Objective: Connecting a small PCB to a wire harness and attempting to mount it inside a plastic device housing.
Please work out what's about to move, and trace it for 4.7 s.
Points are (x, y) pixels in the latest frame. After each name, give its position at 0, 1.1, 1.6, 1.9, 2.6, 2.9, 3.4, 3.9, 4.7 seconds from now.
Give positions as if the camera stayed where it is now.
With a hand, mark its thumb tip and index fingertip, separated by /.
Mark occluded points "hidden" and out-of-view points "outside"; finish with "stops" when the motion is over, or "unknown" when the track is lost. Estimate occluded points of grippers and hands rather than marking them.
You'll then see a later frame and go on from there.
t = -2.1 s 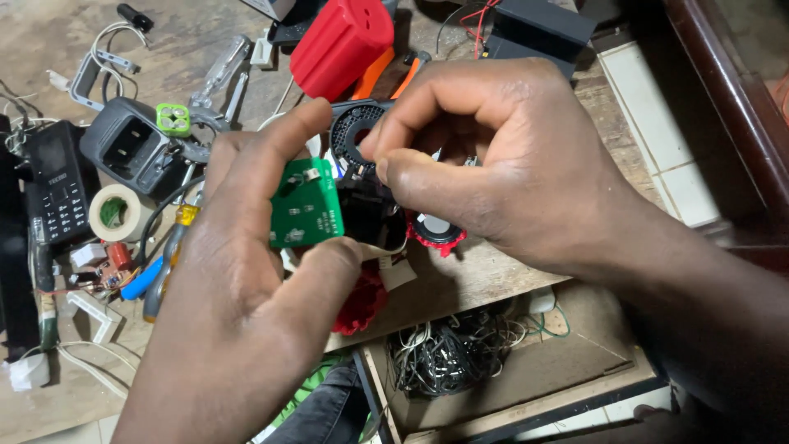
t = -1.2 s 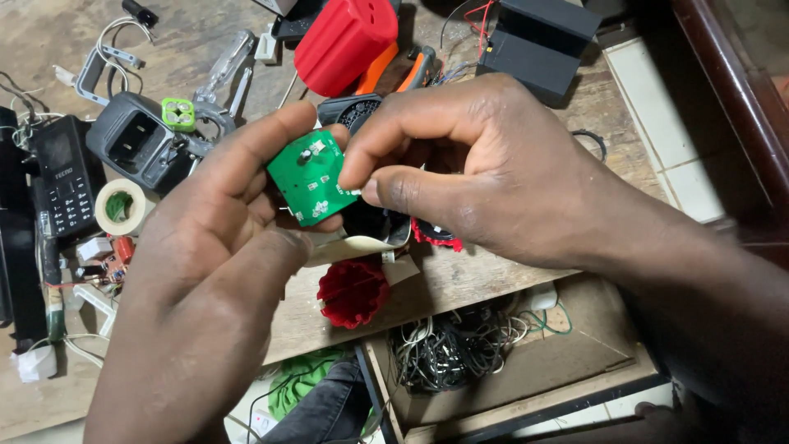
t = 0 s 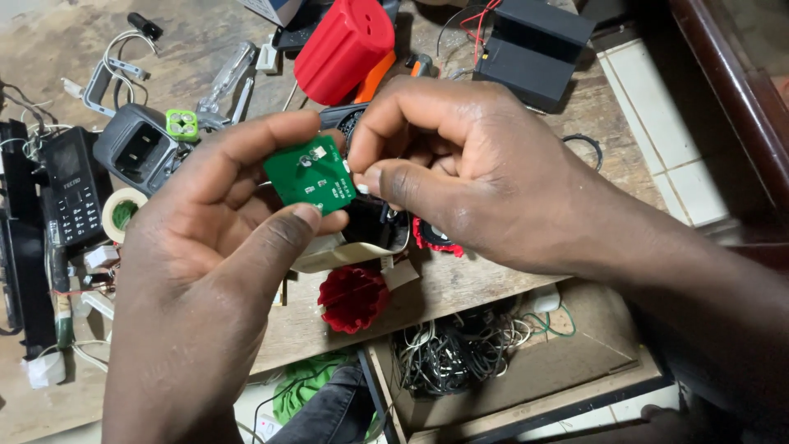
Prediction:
small green circuit board: (311, 176) (314, 177) (327, 157) (317, 164) (321, 166) (325, 168) (328, 173) (333, 178) (319, 156)
wire harness with white plug: (361, 186) (375, 179) (375, 153) (371, 157) (374, 153) (377, 153) (378, 153) (375, 160) (361, 177)
left hand: (322, 212)/(322, 120) (346, 227)/(320, 114) (293, 157)/(349, 150) (293, 149)/(356, 188) (317, 219)/(309, 83) (319, 209)/(331, 100) (319, 213)/(335, 110) (298, 178)/(337, 147) (360, 204)/(326, 92)
right hand: (365, 174)/(361, 180) (368, 195)/(360, 186) (368, 171)/(358, 156) (363, 174)/(359, 164) (363, 169)/(358, 163) (369, 168)/(361, 161) (370, 170)/(362, 159) (366, 177)/(361, 165) (357, 182)/(350, 182)

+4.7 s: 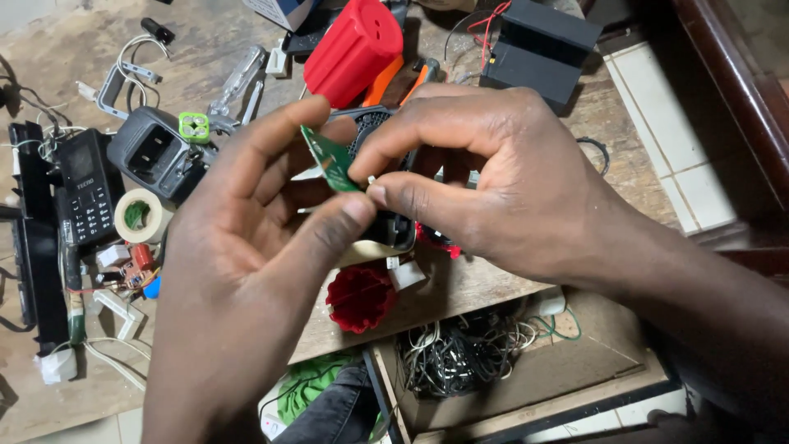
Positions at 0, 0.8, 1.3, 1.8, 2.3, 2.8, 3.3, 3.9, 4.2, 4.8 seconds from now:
small green circuit board: (330, 160) (332, 170) (325, 175) (356, 200) (354, 187) (378, 205) (301, 177) (347, 166) (358, 168) (371, 165)
wire harness with white plug: (371, 180) (370, 173) (377, 168) (375, 180) (375, 180) (378, 179) (383, 160) (371, 172) (371, 173) (376, 169)
left hand: (371, 207)/(338, 97) (348, 206)/(328, 101) (350, 186)/(333, 141) (375, 220)/(344, 143) (365, 218)/(347, 144) (400, 256)/(378, 161) (339, 228)/(270, 137) (362, 210)/(326, 140) (381, 217)/(348, 117) (380, 200)/(366, 109)
right hand: (367, 185)/(360, 185) (377, 178)/(366, 167) (380, 169)/(374, 161) (380, 174)/(371, 145) (392, 178)/(372, 144) (392, 173)/(378, 156) (381, 168)/(376, 160) (374, 170)/(368, 139) (387, 166)/(375, 125) (393, 153)/(386, 119)

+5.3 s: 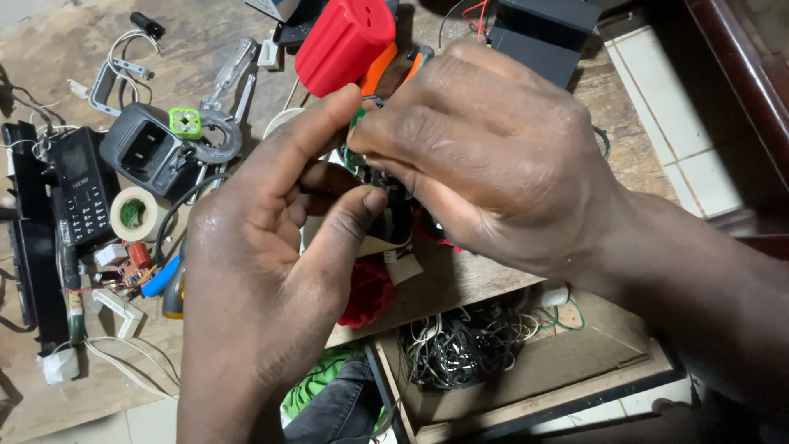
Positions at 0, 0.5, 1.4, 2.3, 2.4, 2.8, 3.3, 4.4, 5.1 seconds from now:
small green circuit board: (355, 148) (367, 164) (378, 162) (386, 161) (386, 158) (388, 156) (389, 157) (370, 144) (369, 135)
wire harness with white plug: (366, 158) (377, 155) (384, 150) (386, 141) (387, 139) (391, 140) (390, 141) hidden (384, 146)
left hand: (374, 197)/(356, 95) (381, 197)/(343, 143) (385, 188)/(375, 133) (374, 181)/(381, 125) (374, 179)/(379, 121) (378, 177)/(389, 118) (374, 177)/(383, 123) (346, 165)/(338, 104) (370, 179)/(360, 130)
right hand: (355, 136)/(358, 142) (378, 143)/(387, 149) (395, 136)/(402, 152) (402, 134)/(393, 134) (396, 129)/(395, 127) (400, 121)/(396, 126) (404, 126)/(374, 120) (395, 207)/(390, 192) (397, 139)/(377, 133)

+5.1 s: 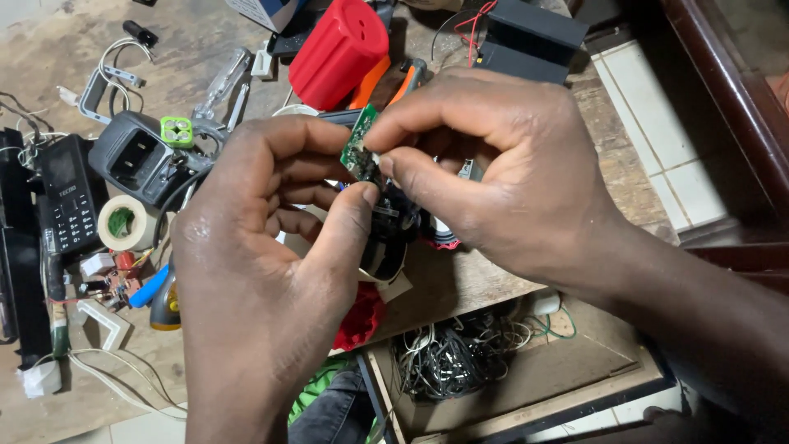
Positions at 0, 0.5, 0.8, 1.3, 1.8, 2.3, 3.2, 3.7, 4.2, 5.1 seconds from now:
small green circuit board: (361, 147) (368, 143) (363, 152) (367, 152) (365, 165) (369, 167) (368, 160) (371, 160) (375, 164) (379, 147)
wire harness with white plug: (376, 158) (402, 181) (399, 178) (390, 158) (379, 171) (379, 178) (382, 171) (383, 170) (386, 171) (384, 157)
left hand: (362, 190)/(352, 142) (344, 186)/(343, 135) (340, 199)/(345, 133) (351, 201)/(345, 162) (364, 211)/(362, 100) (365, 217)/(376, 101) (372, 221)/(372, 92) (377, 209)/(365, 98) (373, 204)/(372, 92) (379, 194)/(369, 125)
right hand: (389, 151)/(369, 145) (424, 173)/(387, 167) (386, 201)/(384, 186) (378, 177)/(392, 139) (383, 176)/(385, 162) (403, 166)/(398, 155) (403, 147)/(398, 151) (407, 163)/(408, 131) (412, 160)/(402, 130) (395, 148)/(409, 169)

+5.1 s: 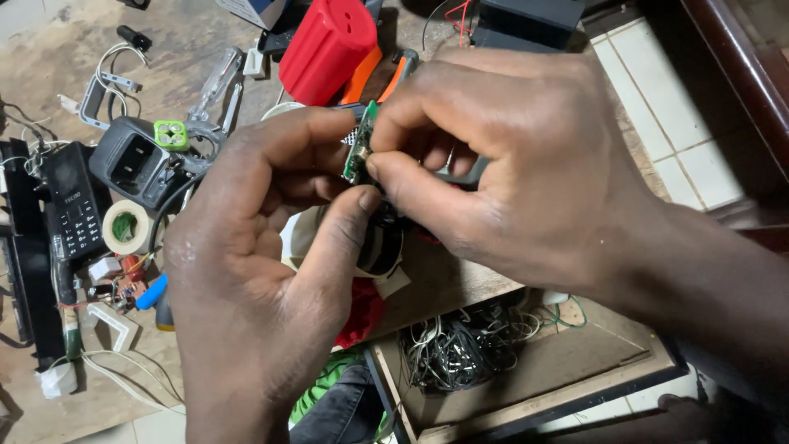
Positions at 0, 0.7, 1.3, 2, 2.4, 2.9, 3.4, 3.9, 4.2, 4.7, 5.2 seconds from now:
small green circuit board: (360, 143) (360, 150) (353, 157) (352, 155) (357, 147) (350, 156) (356, 162) (351, 152) (352, 148) (356, 151) (348, 149)
wire harness with white plug: (365, 153) (363, 160) (359, 182) (364, 179) (366, 174) (363, 185) (368, 183) (360, 180) (352, 178) (368, 183) (371, 164)
left hand: (362, 191)/(348, 121) (344, 208)/(350, 96) (336, 181)/(341, 124) (343, 178)/(333, 123) (339, 172)/(338, 117) (341, 179)/(328, 130) (345, 180)/(340, 133) (343, 186)/(327, 143) (343, 188)/(295, 140) (353, 189)/(353, 135) (339, 185)/(329, 122)
right hand: (377, 143)/(391, 163) (393, 172)/(390, 182) (371, 164)/(384, 185) (372, 165)/(389, 182) (379, 165)/(394, 180) (372, 174)/(387, 190) (374, 168)/(388, 172) (377, 174)/(384, 181) (376, 193)/(352, 172) (393, 173)/(397, 191) (392, 158)/(373, 163)

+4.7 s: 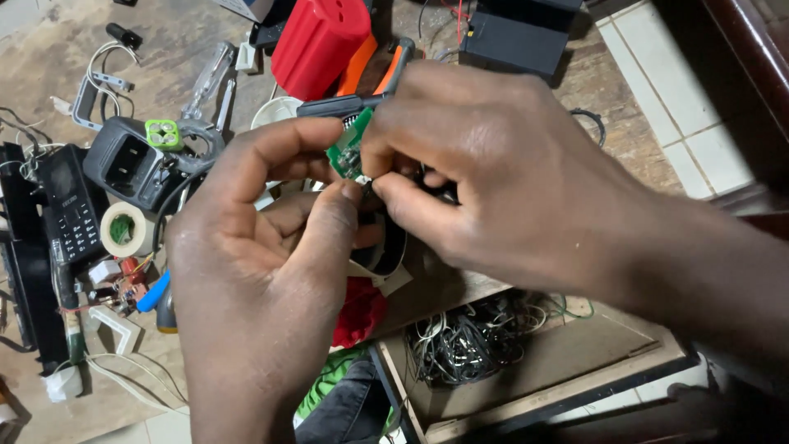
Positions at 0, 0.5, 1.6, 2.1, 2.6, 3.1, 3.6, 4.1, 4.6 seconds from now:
small green circuit board: (350, 147) (341, 145) (344, 125) (346, 124) (346, 124) (345, 120) (349, 118) (345, 107) (340, 111)
wire harness with white plug: (364, 180) (365, 160) (354, 159) (357, 159) (358, 158) (358, 157) (365, 154) (361, 146) (353, 147)
left hand: (348, 187)/(346, 130) (333, 183)/(320, 117) (337, 167)/(328, 114) (338, 166)/(328, 114) (341, 167)/(329, 115) (346, 161)/(323, 116) (345, 163)/(319, 120) (343, 148)/(299, 133) (335, 160)/(264, 186)
right hand: (390, 169)/(393, 187) (387, 153)/(368, 158) (371, 140)/(381, 162) (373, 148)/(376, 161) (362, 133)/(379, 148) (375, 139)/(377, 152) (384, 142)/(386, 154) (389, 135)/(362, 152) (381, 149)/(351, 140)

